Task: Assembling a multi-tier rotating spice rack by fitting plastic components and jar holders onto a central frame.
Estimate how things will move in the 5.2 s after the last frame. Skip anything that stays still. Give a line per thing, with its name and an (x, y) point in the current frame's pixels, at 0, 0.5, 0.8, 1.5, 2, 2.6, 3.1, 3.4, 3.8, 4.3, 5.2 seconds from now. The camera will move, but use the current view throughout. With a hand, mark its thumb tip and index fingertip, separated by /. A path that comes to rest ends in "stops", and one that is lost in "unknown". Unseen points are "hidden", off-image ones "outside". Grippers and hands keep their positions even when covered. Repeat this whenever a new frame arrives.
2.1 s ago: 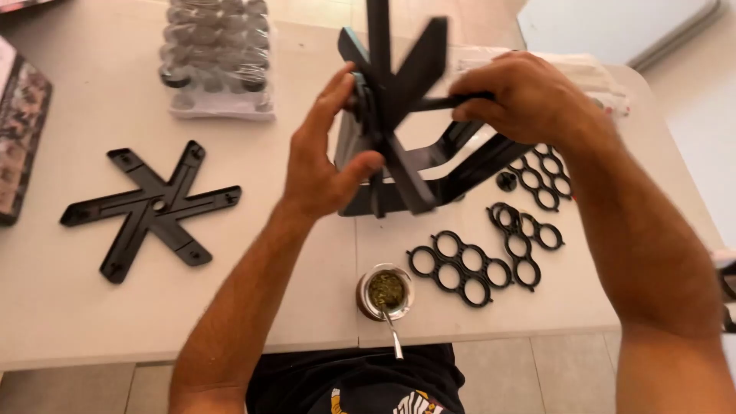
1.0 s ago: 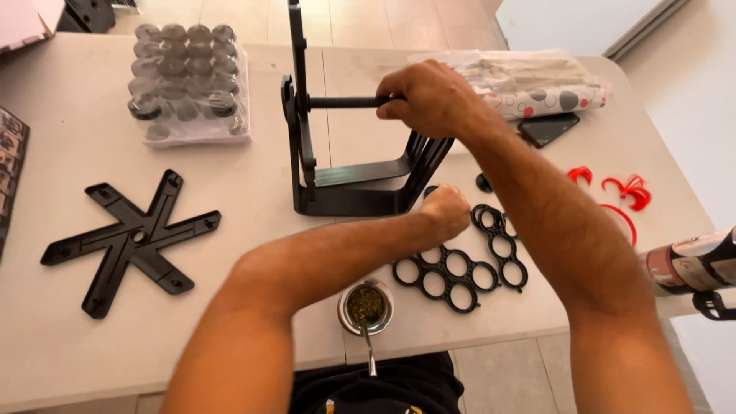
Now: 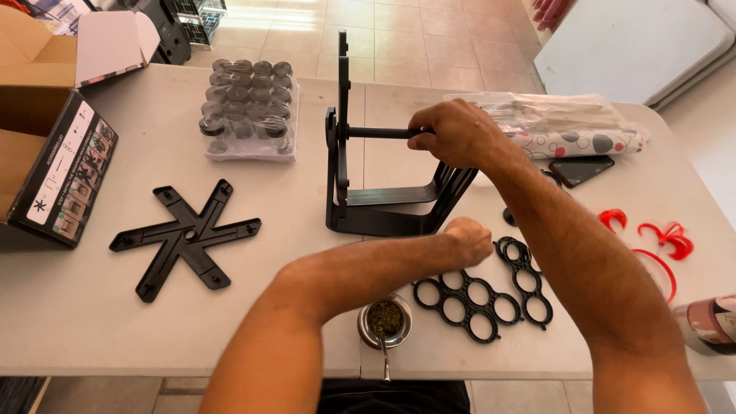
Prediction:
black round end knob: (372, 187) (271, 149) (295, 137) (331, 130) (336, 128) (334, 131) (327, 131) (326, 129) (334, 127) (339, 131) (340, 142)
left hand: (470, 243)/(466, 251) (287, 152)/(266, 148) (301, 130)/(302, 143) (312, 143)/(319, 136) (322, 154)/(321, 136) (318, 151)/(320, 138) (298, 151)/(308, 140) (301, 151)/(310, 144) (309, 143)/(315, 140) (317, 141)/(323, 140) (328, 148)/(331, 120)
right hand: (411, 141)/(408, 140) (406, 140)/(410, 140) (404, 144)/(406, 134) (415, 145)/(415, 136) (423, 135)/(415, 125) (416, 149)/(421, 134) (411, 151)/(414, 138) (416, 149)/(419, 136) (422, 148)/(425, 135) (421, 151)/(417, 130) (430, 151)/(427, 134)

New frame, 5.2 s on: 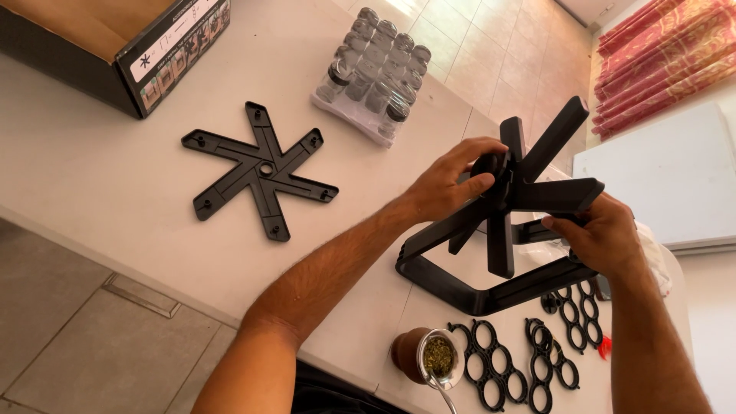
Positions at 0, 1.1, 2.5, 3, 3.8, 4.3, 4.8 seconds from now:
black rack frame with axle and star wheel: (506, 223) (501, 234) (503, 230) (489, 226) (497, 232) (506, 232) (508, 226)
black round end knob: (486, 170) (473, 185) (478, 184) (455, 173) (459, 168) (462, 182) (484, 172)
left hand: (491, 176)/(505, 149) (482, 175)/(484, 166) (478, 175)/(492, 142) (452, 159)/(475, 124) (453, 157)/(493, 124) (473, 176)/(490, 130) (479, 161)/(466, 181)
right hand: (550, 220)/(556, 203) (547, 213)/(550, 216) (536, 229)/(548, 221) (536, 229)/(549, 223) (537, 230)/(548, 225) (546, 225)/(547, 217) (552, 225)/(551, 215)

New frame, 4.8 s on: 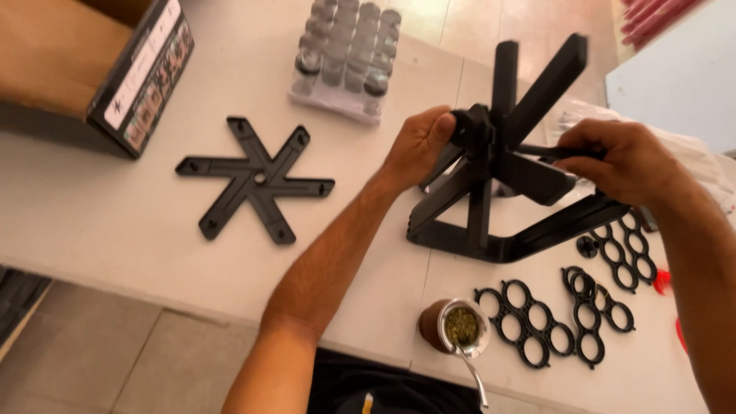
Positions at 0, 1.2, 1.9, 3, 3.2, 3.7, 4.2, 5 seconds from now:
black rack frame with axle and star wheel: (506, 178) (524, 177) (519, 183) (509, 181) stops
black round end knob: (462, 128) (485, 135) (487, 124) (483, 120) (483, 118) (487, 121) (488, 119) (480, 120)
left hand: (450, 118)/(448, 141) (472, 127)/(478, 126) (486, 135)/(489, 121) (478, 132)/(486, 109) (478, 131)/(485, 108) (483, 132)/(490, 112) (484, 127)/(490, 114) (481, 125)/(485, 117)
right hand: (559, 166)/(557, 155) (566, 164)/(567, 141) (565, 159)/(566, 162) (553, 147)/(551, 163) (546, 156)/(559, 148) (542, 149)/(545, 148) (548, 145)/(535, 141) (528, 141)/(533, 140)

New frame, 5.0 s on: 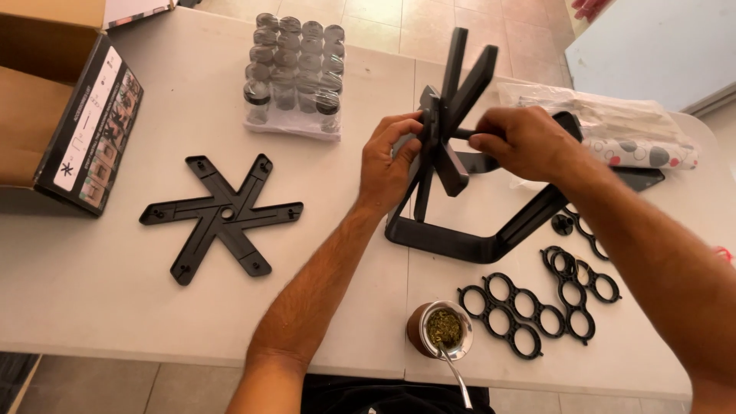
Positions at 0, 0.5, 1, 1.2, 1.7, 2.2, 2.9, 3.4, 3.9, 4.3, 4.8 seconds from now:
black rack frame with axle and star wheel: (466, 176) (463, 170) (457, 173) (457, 175) (469, 172) (457, 176) (433, 134) (443, 150) stops
black round end knob: (423, 129) (411, 122) (405, 125) (406, 121) (413, 118) hidden hidden hidden hidden hidden hidden
mate cup with metal straw: (440, 330) (440, 330) (440, 330) (440, 330) (440, 330) (440, 330) (440, 330) (440, 330) (442, 327) (477, 330) (582, 344)
left hand: (420, 136)/(422, 128) (412, 129)/(414, 109) (406, 126)/(409, 106) (411, 130)/(413, 99) (359, 153)/(377, 144) (404, 252)/(392, 220) (317, 192)/(315, 179) (335, 266)/(305, 230) (442, 375)/(438, 284) (504, 372)/(475, 277) (607, 367)/(580, 292)
right hand: (471, 141)/(477, 139) (450, 135)/(467, 129) (447, 132)/(463, 131) (448, 138)/(462, 133) outside (507, 180)/(521, 132) (455, 227)/(458, 214) (726, 280)/(689, 231) (478, 336)/(485, 335) (479, 331)/(479, 332) (491, 334)/(496, 343)

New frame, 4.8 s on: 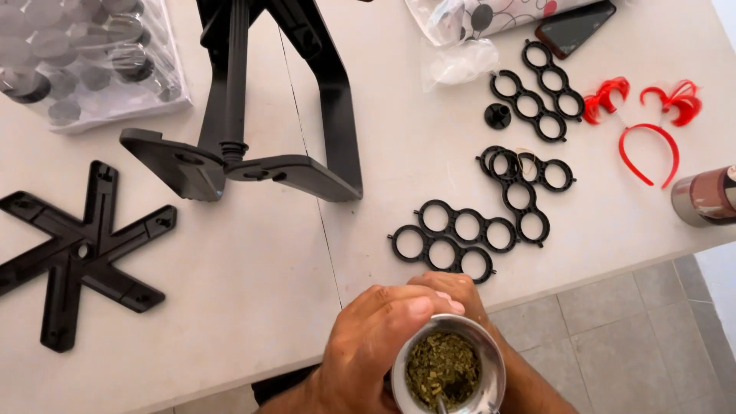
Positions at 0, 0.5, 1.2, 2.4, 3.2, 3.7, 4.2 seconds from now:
black rack frame with axle and star wheel: (259, 98) (259, 98) (259, 98) (266, 70) (345, 82) (370, 73) (360, 79)
black round end knob: (497, 116) (497, 116) (494, 117) (238, 236) (136, 149) (151, 20) (170, 37)
mate cup with metal straw: (446, 368) (398, 357) (337, 303) stops
left hand: outside/(427, 302) outside/(382, 292) (366, 337)/(315, 262) (285, 240)/(239, 190) (186, 132)/(129, 83) (151, 57)/outside (230, 97)/(209, 39)
right hand: (406, 302)/(414, 309) (408, 299)/(412, 294) (494, 115)/(498, 105) outside (272, 76)/(251, 4) (260, 65)/(257, 31) (265, 63)/(267, 39)

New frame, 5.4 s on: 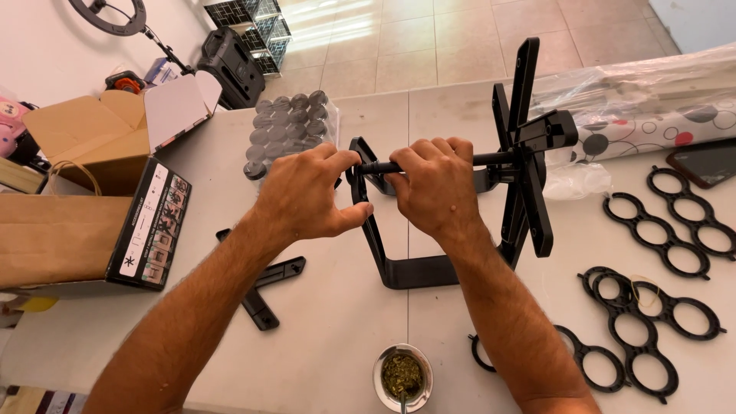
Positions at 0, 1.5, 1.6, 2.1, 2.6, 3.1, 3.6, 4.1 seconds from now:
black rack frame with axle and star wheel: (458, 193) (454, 193) (455, 194) (455, 193) (466, 190) (472, 189) stops
black six-armed star plate: (255, 282) (255, 282) (242, 274) (238, 280) (229, 258) (259, 235) (378, 203) (386, 201)
black round end knob: (348, 174) (332, 267) stops
left hand: (367, 210)/(357, 164) (289, 278)/(274, 239) (266, 284)/(224, 259) (192, 321)/(173, 316) (178, 294)/(162, 284) (45, 154)/(110, 93) (322, 95)/(343, 73) (384, 100)/(388, 98)
right hand: (390, 176)/(394, 163) (375, 184)/(395, 154) (374, 184)/(394, 153) (377, 177)/(396, 156) (382, 176)/(396, 154) (385, 178)/(400, 163) (394, 170)/(413, 153) (391, 173)/(409, 174)

